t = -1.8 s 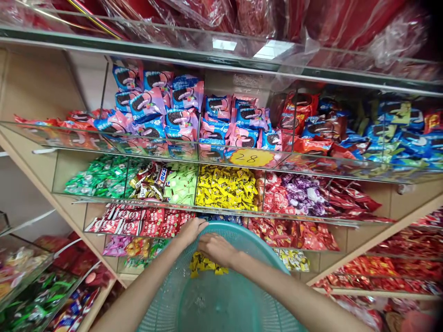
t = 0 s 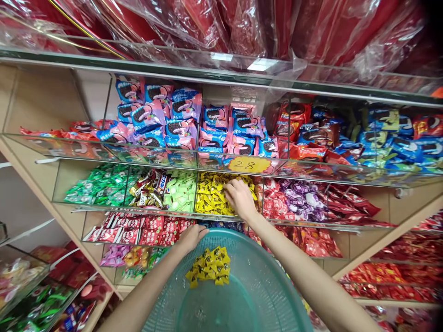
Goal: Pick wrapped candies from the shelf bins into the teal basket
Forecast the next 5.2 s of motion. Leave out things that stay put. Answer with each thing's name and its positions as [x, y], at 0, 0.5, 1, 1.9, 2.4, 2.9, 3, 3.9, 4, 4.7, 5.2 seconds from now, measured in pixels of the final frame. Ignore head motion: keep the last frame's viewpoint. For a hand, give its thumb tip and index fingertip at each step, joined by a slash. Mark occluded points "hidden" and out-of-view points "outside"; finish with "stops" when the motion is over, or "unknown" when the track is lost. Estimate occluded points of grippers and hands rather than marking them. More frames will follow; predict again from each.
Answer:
teal plastic basket: [226, 288] [225, 288] [223, 295] [220, 295] [219, 292] stops
handful of yellow wrapped candies: hidden [226, 189] [199, 245] [216, 250] hidden hidden hidden hidden hidden hidden hidden
handful of yellow wrapped candies: hidden hidden hidden hidden hidden hidden hidden [229, 204] [229, 203] [203, 257] [199, 253]
right hand: [226, 190]/[224, 189] [224, 187]/[223, 188] [208, 243]/[203, 244] [215, 248]/[218, 250] [220, 237]/[223, 248] [235, 198]/[234, 201] [230, 201]/[234, 207] [226, 205]/[231, 207] [227, 204]/[231, 207] [209, 257]/[210, 261] [202, 253]/[203, 254]

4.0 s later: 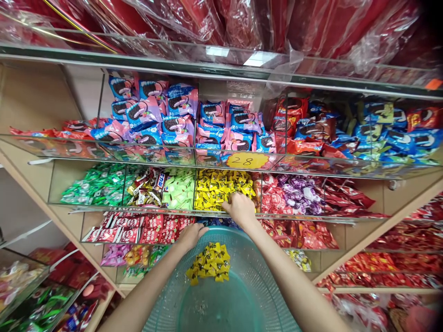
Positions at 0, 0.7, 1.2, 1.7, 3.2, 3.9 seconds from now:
handful of yellow wrapped candies: [228, 200] [204, 254] [199, 250] hidden hidden hidden
right hand: [226, 201]/[230, 204] [209, 253]/[210, 257] [202, 250]/[203, 250] [207, 229]/[210, 233] [206, 258]/[209, 254] unknown

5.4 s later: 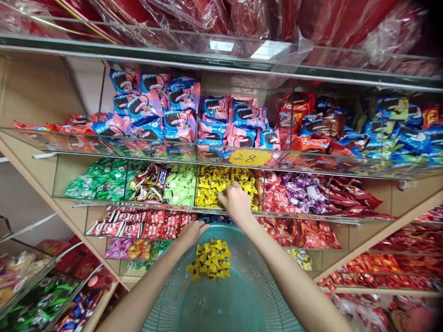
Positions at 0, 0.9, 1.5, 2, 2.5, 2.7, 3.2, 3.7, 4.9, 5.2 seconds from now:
handful of yellow wrapped candies: [224, 193] [215, 262] [210, 284] [210, 284] [210, 284] [210, 284] [210, 284] [210, 284] hidden hidden
yellow wrapped candy: hidden hidden hidden hidden [236, 201] [231, 199] [219, 260] hidden hidden hidden
right hand: [220, 192]/[226, 194] [216, 271]/[218, 261] [232, 206]/[233, 209] [238, 201]/[244, 205] [237, 199]/[238, 206] [232, 201]/[231, 208] [221, 263]/[226, 268] unknown

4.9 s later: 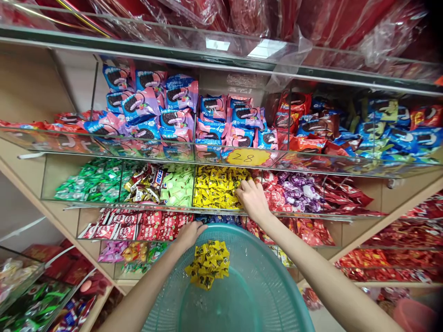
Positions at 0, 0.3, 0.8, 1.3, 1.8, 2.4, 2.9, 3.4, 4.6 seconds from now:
handful of yellow wrapped candies: [239, 189] [240, 189] [221, 214] [219, 255] [220, 254] [216, 247] hidden hidden hidden
handful of yellow wrapped candies: hidden hidden hidden hidden hidden hidden hidden [247, 193] [206, 260]
right hand: [238, 194]/[240, 196] [239, 191]/[240, 193] [226, 220]/[226, 220] [221, 258]/[224, 262] [222, 258]/[224, 261] [217, 249]/[221, 251] [244, 190]/[246, 193] [248, 191]/[249, 194] [206, 265]/[205, 269]

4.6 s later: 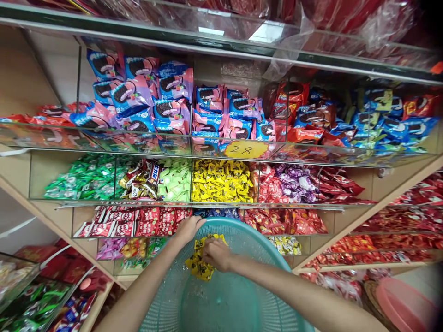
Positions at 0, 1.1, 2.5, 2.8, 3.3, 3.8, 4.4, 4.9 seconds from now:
yellow wrapped candy: hidden hidden [236, 182] [236, 180] [213, 239] [216, 244] hidden hidden
right hand: [205, 257]/[205, 261] [218, 250]/[217, 252] [237, 181]/[236, 184] [237, 178]/[236, 181] [216, 237]/[215, 242] [219, 250]/[217, 254] [219, 233]/[220, 239] [244, 191]/[244, 192]

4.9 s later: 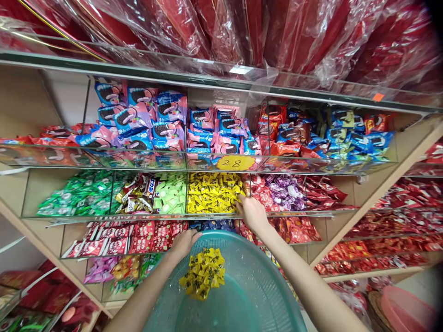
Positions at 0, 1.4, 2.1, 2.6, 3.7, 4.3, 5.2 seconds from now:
teal plastic basket: [222, 290] [219, 298] [218, 295] [219, 293] [223, 292] [219, 300] [219, 297]
yellow wrapped candy: [238, 200] [220, 255] hidden hidden hidden hidden hidden
handful of yellow wrapped candies: hidden hidden hidden hidden [232, 193] [203, 261] [204, 262]
right hand: [238, 201]/[238, 202] [223, 258]/[219, 261] [219, 247]/[217, 250] [222, 218]/[220, 222] [232, 192]/[229, 192] [206, 262]/[204, 267] [207, 263]/[205, 264]

